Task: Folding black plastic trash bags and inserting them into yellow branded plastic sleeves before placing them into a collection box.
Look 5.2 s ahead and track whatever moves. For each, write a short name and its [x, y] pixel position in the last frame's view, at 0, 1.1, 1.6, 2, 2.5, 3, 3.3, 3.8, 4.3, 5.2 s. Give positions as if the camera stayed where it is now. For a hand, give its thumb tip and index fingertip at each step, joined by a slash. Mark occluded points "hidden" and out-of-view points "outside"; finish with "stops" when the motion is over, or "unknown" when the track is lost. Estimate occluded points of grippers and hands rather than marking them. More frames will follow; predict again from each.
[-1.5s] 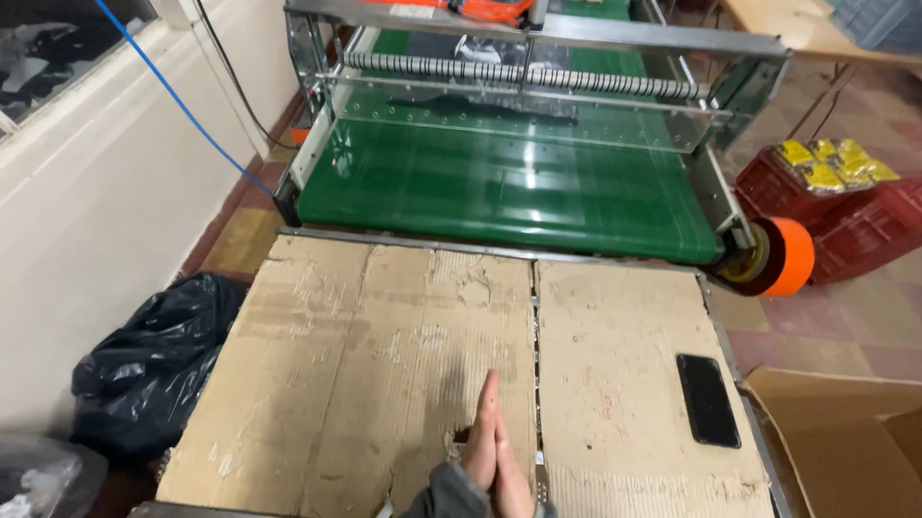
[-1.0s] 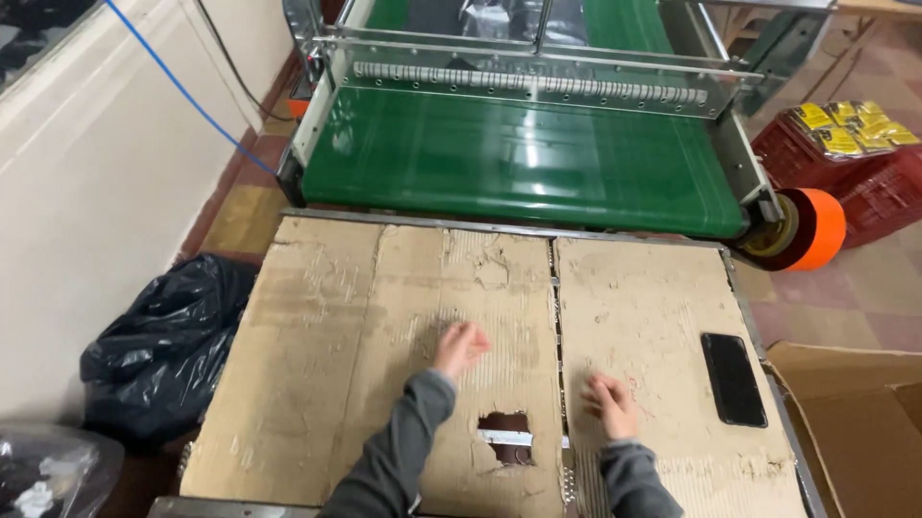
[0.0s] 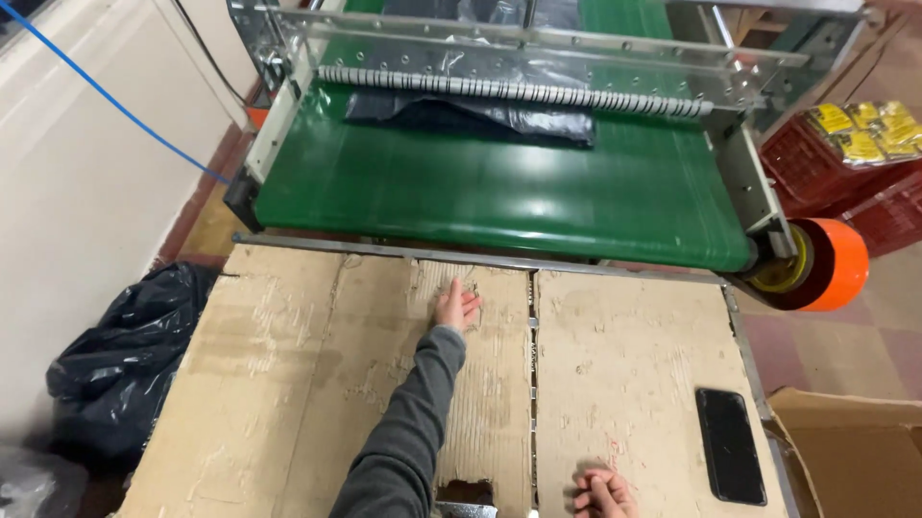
black plastic trash bag: [473, 79] [530, 377] [546, 355] [552, 303] [569, 351] [520, 381] [533, 376] [537, 407] [548, 395] [544, 381]
left hand: [454, 279]/[465, 290] outside [440, 291]/[404, 265] [365, 371]/[329, 379] [321, 503]/[294, 504] unknown
right hand: [595, 478]/[587, 474] [679, 502]/[673, 475] [697, 364]/[682, 371] [678, 438]/[681, 447] outside [644, 309]/[672, 303] [632, 301]/[642, 295] [657, 354]/[641, 347] [611, 347]/[607, 321] [633, 314]/[629, 307]

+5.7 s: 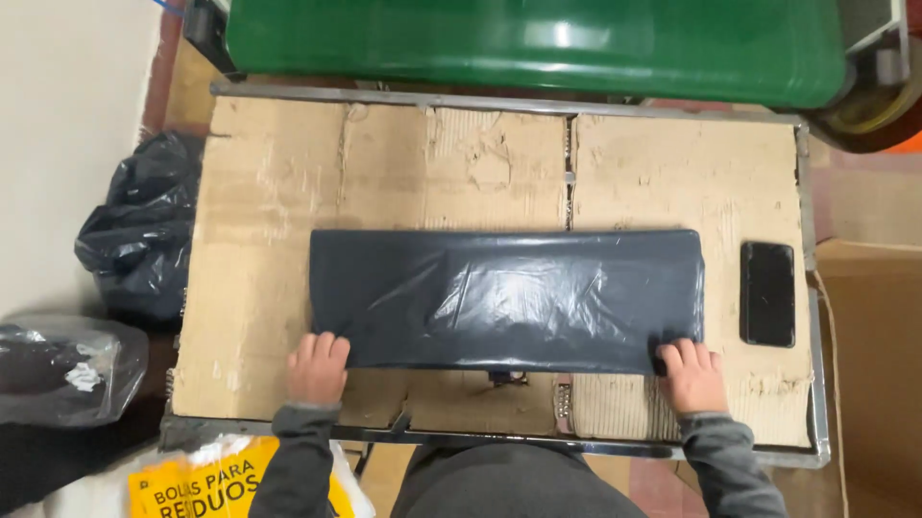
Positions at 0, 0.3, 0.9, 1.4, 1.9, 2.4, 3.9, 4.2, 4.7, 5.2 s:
black plastic trash bag: [507, 301] [519, 308] [524, 334] [548, 408] [567, 368] [547, 401] [591, 387] [547, 399] [544, 370] [533, 369]
yellow printed plastic sleeve: [223, 486] [223, 486] [223, 486] [223, 486] [223, 486] [223, 486] [339, 241] [416, 242] [404, 256] [427, 255]
left hand: [336, 367]/[339, 354] [519, 318]/[504, 268] [424, 404]/[399, 352] [496, 476]/[487, 469] [475, 365]/[460, 359] [545, 355]/[531, 342] [412, 319]/[408, 307] [424, 302]/[424, 300] [405, 320]/[399, 307] [393, 323]/[387, 313]
right hand: [662, 376]/[666, 351] [521, 310]/[535, 269] [604, 361]/[618, 317] [518, 500]/[513, 485] [618, 422]/[588, 412] [611, 366]/[638, 313] [661, 405]/[659, 384] [625, 410]/[620, 388] [609, 377]/[607, 369] [583, 420]/[584, 415]

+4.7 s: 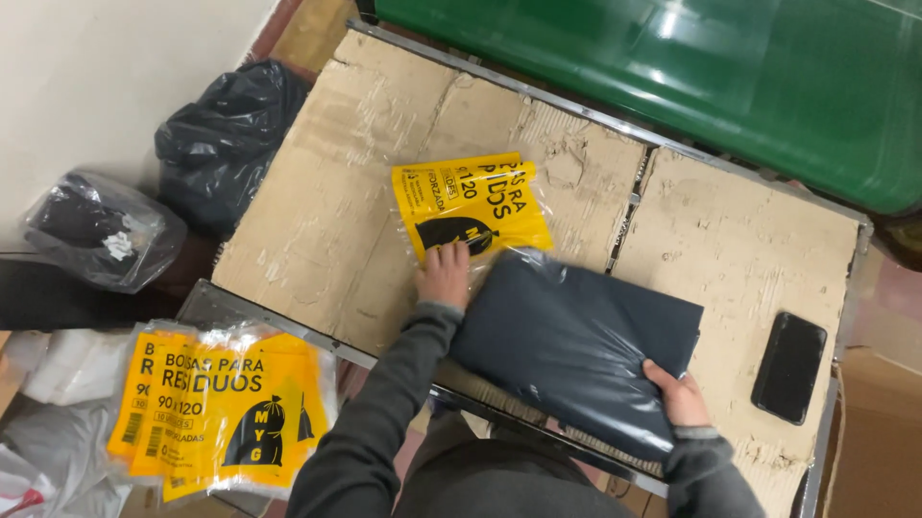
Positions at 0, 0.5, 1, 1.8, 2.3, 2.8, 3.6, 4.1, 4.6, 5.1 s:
black plastic trash bag: [579, 350] [570, 345] [560, 304] [590, 358] outside outside hidden hidden hidden hidden
yellow printed plastic sleeve: [470, 210] [490, 208] [486, 204] [627, 348] outside outside hidden hidden hidden hidden
black plastic trash bag: outside outside outside outside outside [491, 197] [532, 167] [581, 190] [584, 158] [605, 83]
left hand: [459, 269]/[456, 255] [447, 269]/[445, 257] [449, 272]/[444, 275] [507, 410]/[506, 402] unknown
right hand: [648, 365]/[642, 360] [614, 401]/[611, 400] [480, 269]/[481, 251] [658, 421]/[649, 426] outside outside [650, 321]/[655, 306] [809, 324]/[779, 299] outside/[911, 246] [741, 257]/[744, 262]

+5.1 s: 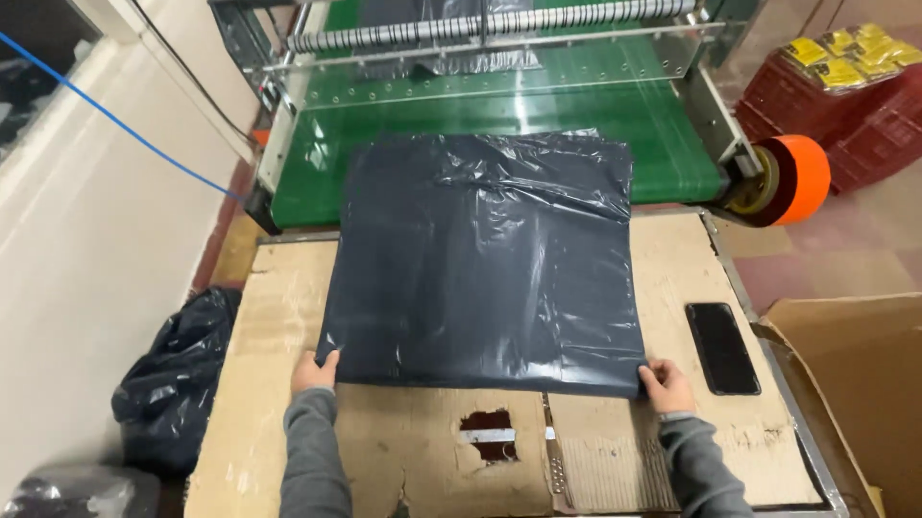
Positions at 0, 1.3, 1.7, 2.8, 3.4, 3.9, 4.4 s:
black plastic trash bag: [486, 263] [494, 333] [489, 338] [476, 333] [512, 403] [567, 424] [560, 478]
left hand: [340, 352]/[317, 356] [444, 275]/[427, 262] [358, 259]/[404, 268] [337, 459]/[340, 443] [466, 412]/[439, 366] [435, 504]/[433, 486] [463, 463]/[476, 492]
right hand: [641, 366]/[649, 367] [597, 251]/[625, 241] [617, 257]/[617, 244] [646, 407]/[634, 389] [526, 399]/[535, 356] [527, 502]/[527, 444] outside

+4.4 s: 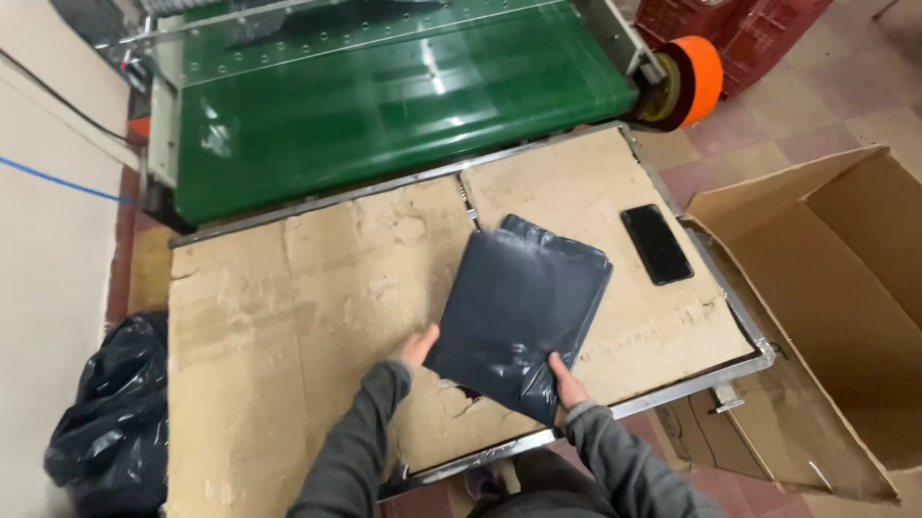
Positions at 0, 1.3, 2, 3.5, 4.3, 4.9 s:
black plastic trash bag: [519, 317] [533, 304] [558, 334] [422, 374] [440, 361] [408, 359]
yellow printed plastic sleeve: hidden outside [241, 330] [337, 252] [335, 251] [368, 291]
left hand: [440, 328]/[454, 352] outside [358, 309]/[360, 305] [325, 341]/[319, 344] [343, 347]/[336, 344] [337, 372]/[337, 370]
right hand: [546, 361]/[525, 365] [579, 278]/[583, 287] [614, 328]/[612, 319] [494, 407]/[512, 412] [449, 267]/[451, 266] [464, 328]/[466, 329]

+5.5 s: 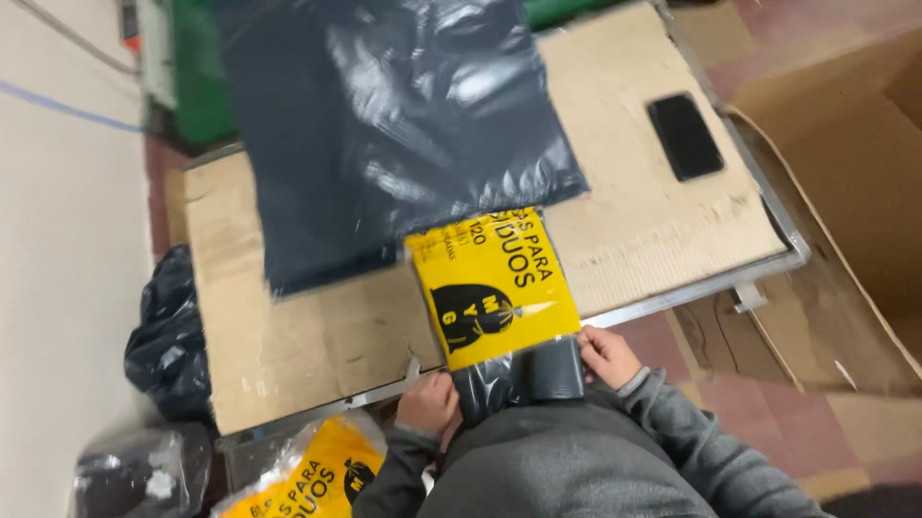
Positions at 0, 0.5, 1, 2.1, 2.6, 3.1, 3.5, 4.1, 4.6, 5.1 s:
black plastic trash bag: [511, 345] [708, 441] [777, 385] hidden hidden hidden hidden hidden hidden hidden
yellow printed plastic sleeve: [493, 295] [676, 414] [786, 368] hidden hidden hidden hidden hidden hidden hidden
black plastic trash bag: [403, 122] [403, 122] [403, 122] [371, 187] [363, 178] [344, 205] [387, 137] [393, 156] [384, 172] [405, 158]
right hand: [582, 345]/[574, 347] [762, 453]/[772, 436] [868, 445]/[876, 423] [526, 182]/[528, 181] [500, 164]/[500, 154] [619, 267]/[625, 269] [597, 134]/[607, 125] [602, 213]/[613, 213] [457, 234]/[461, 202] [512, 89]/[534, 71]

